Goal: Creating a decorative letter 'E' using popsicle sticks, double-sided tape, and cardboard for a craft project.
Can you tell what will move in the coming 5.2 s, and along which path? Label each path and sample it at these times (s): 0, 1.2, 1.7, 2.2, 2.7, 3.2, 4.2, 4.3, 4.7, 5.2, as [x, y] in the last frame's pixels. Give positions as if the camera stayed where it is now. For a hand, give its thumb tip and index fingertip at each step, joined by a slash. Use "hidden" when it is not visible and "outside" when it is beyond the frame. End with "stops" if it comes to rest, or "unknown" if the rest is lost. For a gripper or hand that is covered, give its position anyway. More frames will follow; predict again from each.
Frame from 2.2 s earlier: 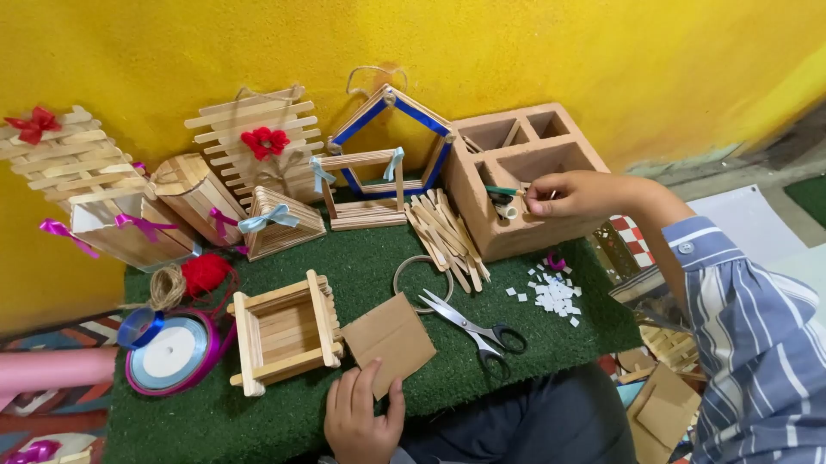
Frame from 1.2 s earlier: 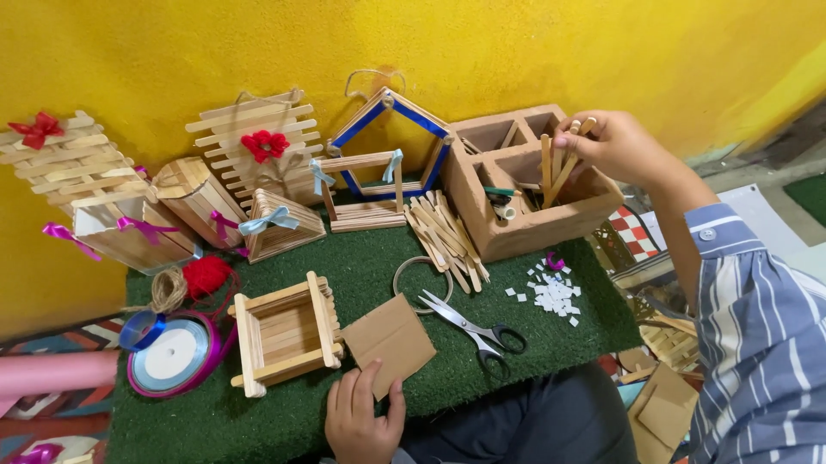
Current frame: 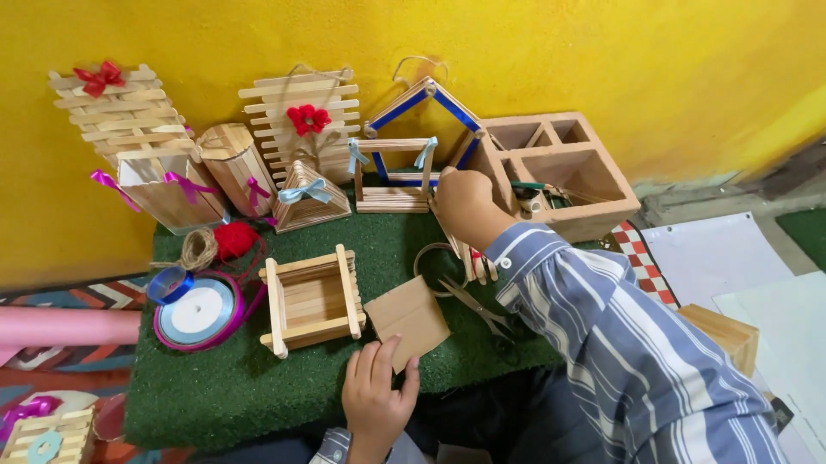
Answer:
bundle of popsicle sticks: [467, 253] [474, 234] [474, 234] [474, 234] [467, 237] [465, 242] [473, 303] [464, 322] [381, 403] [381, 401]
square cardboard piece: [407, 322] [407, 322] [405, 329] [403, 329] [406, 340] stops
piece of red yarn: [475, 254] [478, 238] [478, 238] [478, 238] [476, 243] [474, 248] [494, 317] [483, 335] [410, 413] [407, 417]
left hand: [412, 359]/[398, 337] [414, 360]/[399, 339] [411, 365]/[399, 357] [416, 368]/[400, 361] [416, 368]/[402, 361] [416, 369]/[402, 362] [431, 390]/[415, 377] [418, 395]/[409, 382] [406, 408]/[403, 392] [401, 407]/[400, 384]
right hand: [450, 202]/[459, 193] [443, 293]/[444, 277] [456, 316]/[435, 292] [570, 227]/[572, 225] [481, 288]/[469, 267] [481, 290]/[457, 272] [494, 326]/[500, 318] [482, 345]/[491, 335] [418, 430]/[418, 408] [422, 406]/[418, 411]

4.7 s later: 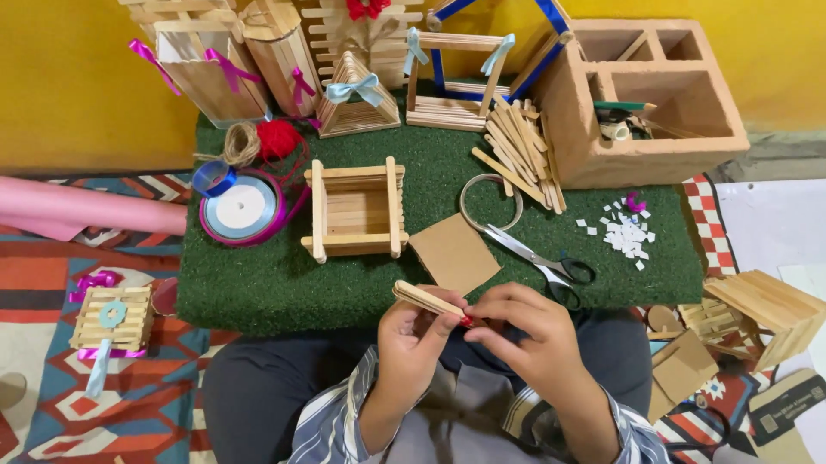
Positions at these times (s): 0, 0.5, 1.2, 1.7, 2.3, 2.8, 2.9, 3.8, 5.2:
bundle of popsicle sticks: [439, 305] [437, 305] [438, 304] [437, 303] [414, 288] [416, 282] [415, 282] [421, 290] [435, 293]
black-handled scissors: [543, 264] [543, 264] [543, 264] [543, 264] [550, 275] [523, 349] [501, 363] [505, 369] [550, 269]
piece of red yarn: [466, 320] [461, 323] [458, 327] [462, 320] [437, 303] [441, 299] [439, 297] [443, 309] [459, 309]
left hand: [459, 317]/[457, 301] [453, 315]/[453, 294] [454, 316]/[456, 292] [452, 311]/[454, 292] [423, 294]/[426, 273] [434, 304]/[427, 264] [436, 310]/[427, 262] [436, 315]/[440, 276] [446, 319]/[449, 289]
right hand: [469, 338]/[472, 318] [475, 317]/[471, 321] [474, 335]/[473, 327] [512, 298]/[500, 289] [572, 308]/[568, 276] [520, 401]/[500, 334] [502, 418]/[482, 350] [534, 407]/[500, 390] [560, 297]/[570, 269]

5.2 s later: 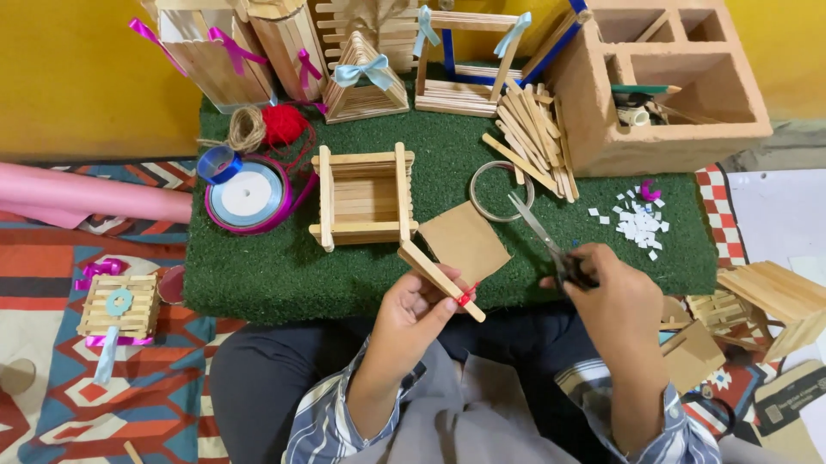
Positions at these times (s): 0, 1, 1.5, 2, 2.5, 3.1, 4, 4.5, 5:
bundle of popsicle sticks: [441, 281] [433, 285] [391, 280] [419, 276] [471, 294] [477, 292] [469, 290] [500, 227] [537, 160]
black-handled scissors: [558, 255] [558, 228] stops
piece of red yarn: [466, 296] [472, 295] [479, 287] [674, 198] [675, 216] [677, 242] stops
left hand: [452, 307]/[455, 276] [455, 291]/[462, 285] [405, 285]/[402, 272] [434, 282]/[429, 268] [485, 308]/[481, 291] [481, 304]/[487, 286] [476, 307]/[471, 293] [472, 299]/[467, 261] [474, 289]/[482, 273]
right hand: [568, 284]/[580, 255] [476, 290]/[477, 292] [529, 295]/[522, 295] [684, 193]/[685, 190] [654, 221]/[680, 178] [508, 315]/[504, 309] [499, 319]/[497, 309] [520, 262]/[518, 242] [526, 222]/[526, 200]

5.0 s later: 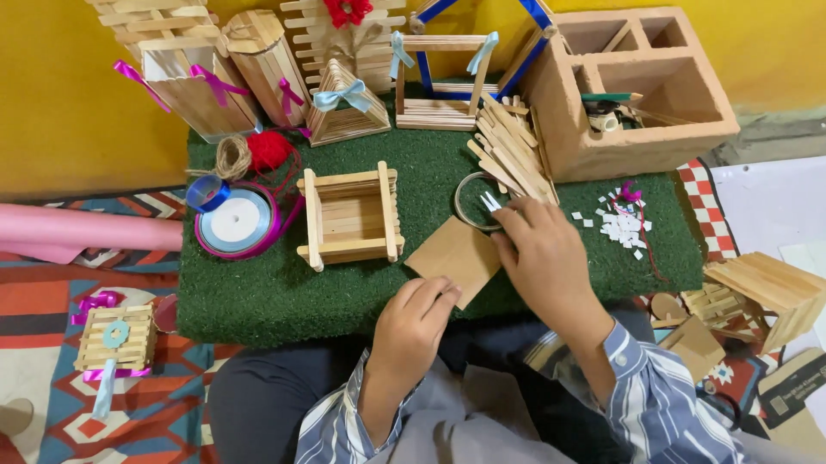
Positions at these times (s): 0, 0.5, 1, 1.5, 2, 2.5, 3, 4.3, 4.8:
roll of double-sided tape: [484, 201] [483, 201] [485, 208] [453, 274] [409, 262] [429, 296] [479, 310] [348, 374] [352, 367]
left hand: [452, 305]/[459, 288] [476, 319]/[474, 303] [477, 311]/[463, 287] [441, 309]/[434, 283] [376, 299]/[382, 278] [426, 312]/[430, 287] [453, 318]/[451, 291] [383, 332]/[381, 315] [381, 310]/[386, 307]
right hand: [500, 235]/[497, 214] [500, 235]/[490, 222] [516, 234]/[512, 223] [495, 305]/[486, 287] [525, 287]/[517, 274] [456, 340]/[459, 310] [513, 315]/[509, 293] [533, 210]/[534, 210] [520, 193]/[525, 192]

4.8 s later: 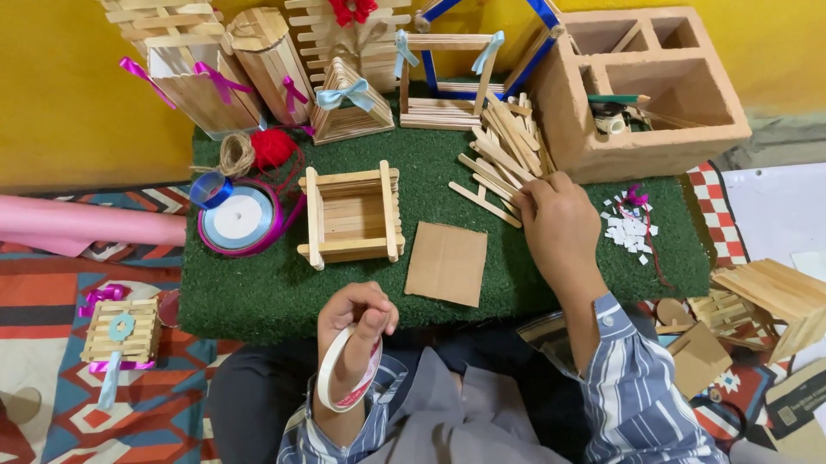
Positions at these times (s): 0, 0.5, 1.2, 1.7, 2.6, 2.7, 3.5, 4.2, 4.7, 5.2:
roll of double-sided tape: [350, 367] [387, 360] [410, 322] [415, 315] [417, 318] [429, 322] [459, 350] [412, 346] [461, 327] [465, 319]
single popsicle stick: [497, 192] [438, 268] [447, 297] [448, 290] [451, 289] [453, 290] [446, 288] [499, 230] stops
left hand: [379, 312]/[384, 308] [392, 311]/[404, 273] [421, 304]/[419, 287] [426, 288]/[422, 277] [415, 285]/[420, 277] [421, 291]/[425, 282] [445, 331]/[445, 282] [396, 291]/[414, 289] [454, 345]/[465, 324] [436, 324]/[447, 315]
right hand: [522, 195]/[527, 194] [480, 290]/[475, 282] [489, 291]/[478, 290] [482, 295]/[475, 288] [486, 288]/[486, 288] [497, 282]/[491, 291] [485, 300]/[482, 296] [514, 272]/[517, 257] [499, 324]/[486, 301] [496, 328]/[495, 308]

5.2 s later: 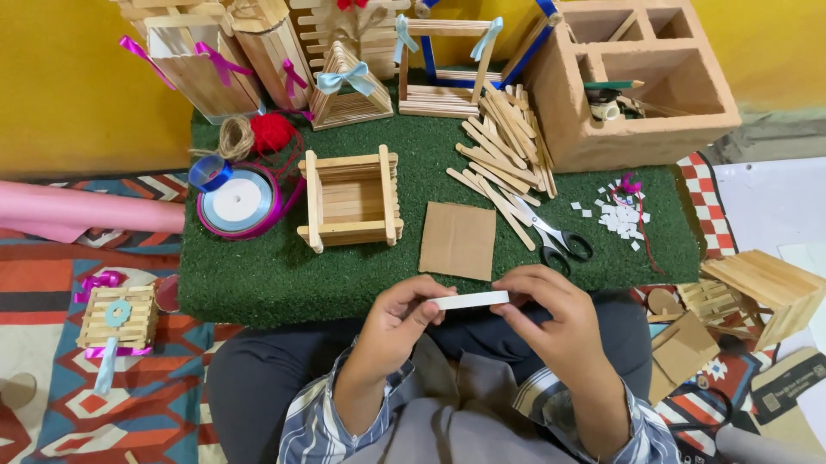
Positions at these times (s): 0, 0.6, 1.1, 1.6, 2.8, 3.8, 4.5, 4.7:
black-handled scissors: [546, 229] [546, 229] [546, 229] [546, 229] [546, 229] [556, 302] [494, 324] [487, 327]
roll of double-sided tape: [467, 302] [471, 293] [468, 287] [467, 281] [466, 298] [429, 302] [438, 327] [440, 331]
left hand: [438, 306]/[450, 297] [443, 288]/[450, 274] [432, 287]/[438, 269] [453, 311]/[448, 266] [467, 329]/[472, 321] [424, 320]/[421, 275] [441, 335]/[450, 293] [444, 337]/[453, 295]
right hand: [498, 310]/[498, 291] [488, 322]/[504, 286] [504, 307]/[510, 287] [511, 288]/[507, 264] [499, 315]/[516, 280] [573, 340]/[557, 278] [514, 378]/[499, 323] [514, 382]/[498, 333]

